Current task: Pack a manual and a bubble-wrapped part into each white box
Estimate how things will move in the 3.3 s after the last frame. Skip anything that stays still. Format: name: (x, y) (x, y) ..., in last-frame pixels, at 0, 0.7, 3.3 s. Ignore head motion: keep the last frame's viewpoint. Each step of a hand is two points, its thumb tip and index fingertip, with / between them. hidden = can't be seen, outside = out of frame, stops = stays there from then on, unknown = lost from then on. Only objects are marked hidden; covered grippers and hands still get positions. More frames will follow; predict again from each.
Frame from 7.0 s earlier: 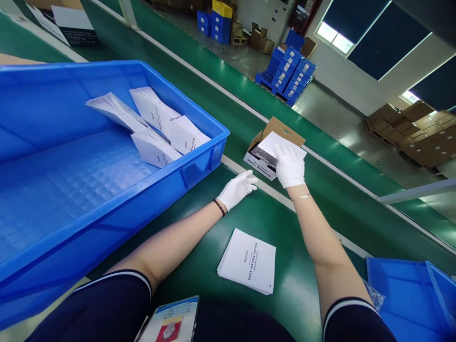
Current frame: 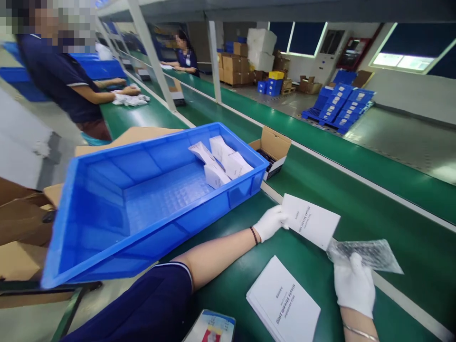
white paper manual: (310, 221) (279, 253) (333, 209)
left hand: (291, 218)/(293, 214) (284, 233)/(293, 236) unknown

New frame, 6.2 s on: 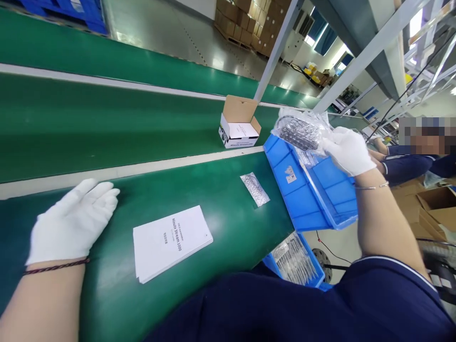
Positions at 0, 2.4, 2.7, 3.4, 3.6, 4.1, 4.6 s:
bunch of bubble-wrapped parts: (301, 133) (266, 168) stops
bunch of bubble-wrapped parts: hidden (294, 158) (290, 156) (257, 149) (217, 173) (224, 182) (226, 176)
right hand: (318, 143)/(319, 152) (298, 161)/(305, 157) (298, 160)/(300, 161) (273, 157)/(275, 159) (229, 183)/(234, 183) (261, 194)/(260, 189) (260, 188)/(255, 183)

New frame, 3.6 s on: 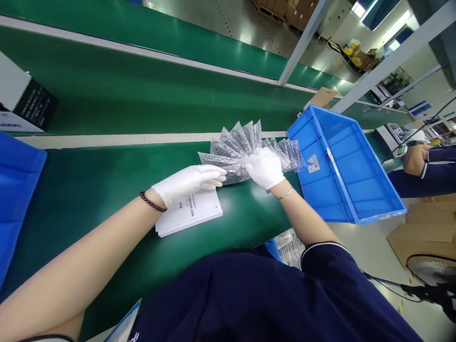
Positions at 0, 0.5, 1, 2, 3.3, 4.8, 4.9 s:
white paper manual: (190, 210) (190, 210) (190, 210) (190, 210) (165, 211) (182, 61) (216, 62)
bunch of bubble-wrapped parts: (234, 152) (239, 162) (241, 155) stops
bubble-wrapped part: hidden hidden (273, 160) (199, 164) (221, 108) stops
left hand: (230, 175)/(231, 174) (219, 178)/(231, 166) (256, 168)/(253, 153) (160, 162)/(163, 142) (107, 147)/(116, 142) (105, 170)/(133, 158) (107, 167)/(131, 155)
right hand: (245, 162)/(250, 163) (275, 179)/(274, 174) (276, 171)/(271, 165) (189, 171)/(190, 168) (189, 222)/(178, 212) (230, 92)/(216, 66) (237, 87)/(233, 66)

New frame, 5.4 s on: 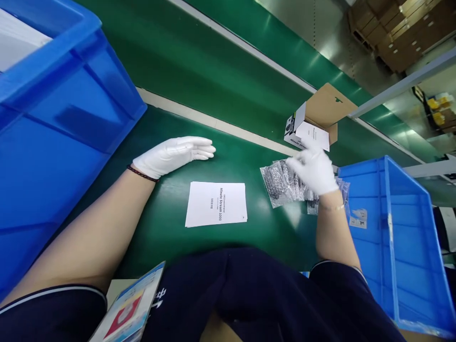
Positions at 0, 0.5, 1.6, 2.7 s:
white paper manual: (217, 203) (217, 203) (217, 203) (217, 131)
bubble-wrapped part: (274, 185) (264, 174) (250, 136) (256, 139)
left hand: (196, 146)/(211, 141) (219, 166)/(225, 148) (224, 185)/(226, 158) (204, 136)/(212, 139)
right hand: (289, 158)/(293, 160) (262, 182)/(267, 179) (248, 142)/(245, 140) (257, 139)/(251, 135)

